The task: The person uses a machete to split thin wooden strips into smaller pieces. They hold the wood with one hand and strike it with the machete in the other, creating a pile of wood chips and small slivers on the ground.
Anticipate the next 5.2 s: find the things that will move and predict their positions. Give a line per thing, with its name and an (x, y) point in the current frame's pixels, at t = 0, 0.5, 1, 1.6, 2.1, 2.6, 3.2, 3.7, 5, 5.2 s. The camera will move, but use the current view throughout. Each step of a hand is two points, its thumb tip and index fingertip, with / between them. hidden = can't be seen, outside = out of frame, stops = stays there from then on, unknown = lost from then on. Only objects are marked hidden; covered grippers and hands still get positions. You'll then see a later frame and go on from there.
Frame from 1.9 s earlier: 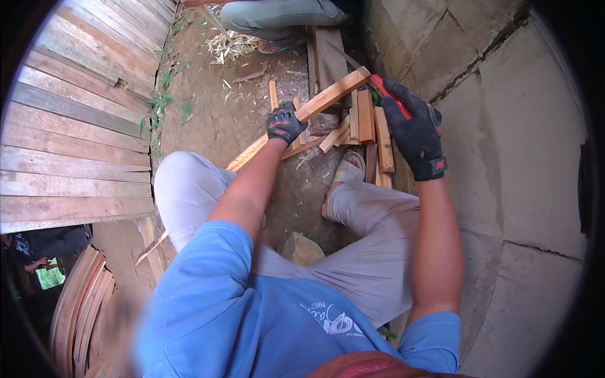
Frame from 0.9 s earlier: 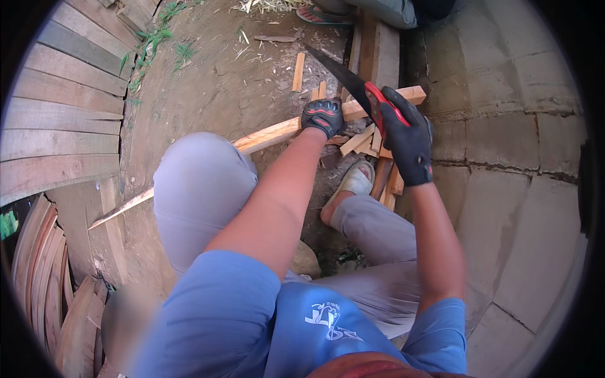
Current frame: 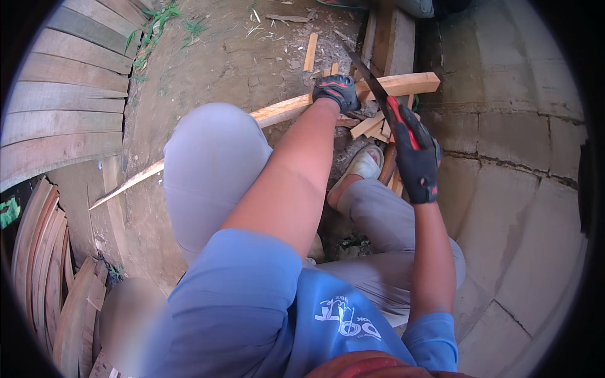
curved hand saw with red handle: (382, 95) (414, 131) (367, 53) (361, 55) (386, 90) (440, 188) (367, 46) (358, 50) (364, 46) (357, 47)
right hand: (400, 127)/(403, 111) (444, 173)/(444, 155) (393, 64)/(394, 57) (380, 66)/(381, 59) (410, 120)/(412, 105) (456, 259)/(471, 234) (388, 67)/(394, 58) (375, 62)/(378, 53) (381, 56)/(385, 47) (373, 55)/(376, 46)

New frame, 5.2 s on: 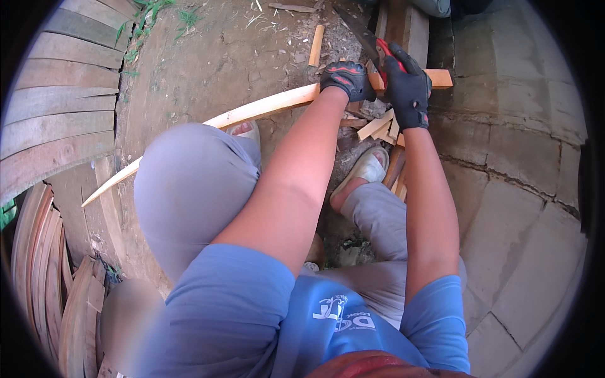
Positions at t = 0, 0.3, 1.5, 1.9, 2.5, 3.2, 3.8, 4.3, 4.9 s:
curved hand saw with red handle: (372, 47) (376, 52) (421, 99) (375, 45) (411, 124) (390, 77) (405, 119) (411, 123) (409, 105)
left hand: (369, 94)/(359, 77) (370, 95)/(359, 80) (362, 86)/(351, 69) (360, 85)/(359, 78) (356, 84)/(353, 76) (358, 93)/(354, 83) stops
right hand: (390, 57)/(393, 47) (395, 69)/(399, 59) (444, 141)/(455, 116) (390, 52)/(393, 45) (436, 172)/(441, 153) (413, 103)/(414, 88) (426, 167)/(431, 147) (435, 169)/(441, 151) (436, 141)/(438, 125)

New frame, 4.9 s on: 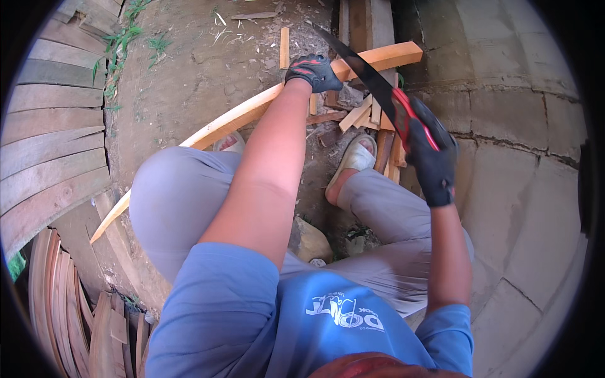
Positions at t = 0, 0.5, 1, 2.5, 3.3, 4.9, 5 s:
curved hand saw with red handle: (383, 91) (432, 121) (383, 95) (374, 96) (358, 66) (389, 127) (395, 138)
right hand: (415, 121)/(415, 105) (469, 169)/(471, 146) (411, 134)/(413, 116) (401, 140)/(403, 121) (379, 94)/(380, 78) (416, 177)/(418, 159) (421, 191)/(422, 173)

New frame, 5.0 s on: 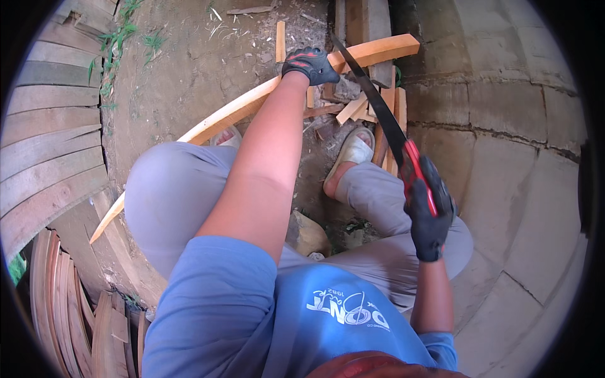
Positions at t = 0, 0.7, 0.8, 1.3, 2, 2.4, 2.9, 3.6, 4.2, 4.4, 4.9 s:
curved hand saw with red handle: (391, 128) (349, 47) (352, 51) (394, 130) (371, 97) (463, 180) (434, 91) (475, 91) (428, 96) (408, 97) (405, 130)
long curved wooden strip: (241, 108) (248, 106) (246, 105) (247, 106) (241, 108) (244, 104) (251, 98) (258, 100) (255, 105) (255, 108) (252, 111)
left hand: (336, 79)/(324, 65) (339, 80)/(328, 66) (335, 77)/(324, 63) (337, 79)/(326, 64) (335, 79)/(322, 64) (336, 80)/(322, 63) (326, 78)/(315, 60) (323, 94)/(309, 77) (332, 91)/(311, 72) (335, 93)/(315, 74) (335, 93)/(318, 74)
right hand: (419, 181)/(419, 163) (370, 67)/(372, 54) (373, 78)/(375, 63) (418, 186)/(423, 163) (395, 136)/(397, 119) (486, 248)/(497, 222) (437, 125)/(443, 103) (474, 106)/(476, 90) (437, 122)/(439, 97) (420, 134)/(424, 106) (426, 177)/(428, 153)

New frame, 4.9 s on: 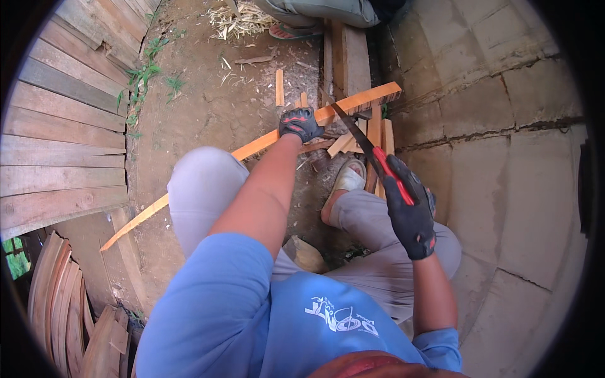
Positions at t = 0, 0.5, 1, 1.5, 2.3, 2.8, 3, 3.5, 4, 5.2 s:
curved hand saw with red handle: (367, 145) (341, 115) (333, 100) (383, 168) (331, 95) (352, 117) (366, 122) (361, 118) (360, 118) (319, 77)
right hand: (390, 181)/(392, 162) (357, 144)/(356, 125) (351, 125)/(351, 112) (407, 212)/(410, 196) (348, 98)/(351, 90) (375, 155)/(375, 130) (388, 157)/(392, 134) (379, 152)/(381, 130) (381, 150)/(383, 131) (330, 87)/(330, 76)

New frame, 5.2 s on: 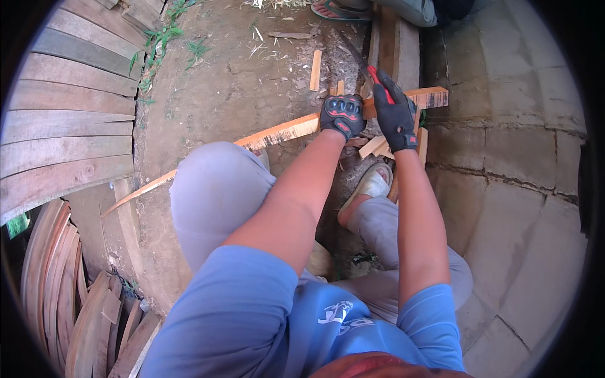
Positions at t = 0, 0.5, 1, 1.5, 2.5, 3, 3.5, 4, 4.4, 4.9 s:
curved hand saw with red handle: (367, 71) (415, 173) (392, 118) (373, 78) (429, 196) (424, 197) (428, 200) (421, 181) (424, 186) (407, 158)
right hand: (378, 85)/(379, 72) (434, 219)/(437, 201) (410, 152)/(411, 133) (388, 104)/(390, 90) (452, 259)/(460, 237) (432, 264)/(443, 244) (451, 273)/(460, 250) (443, 246)/(453, 226) (446, 244)/(455, 224) (424, 206)/(430, 186)

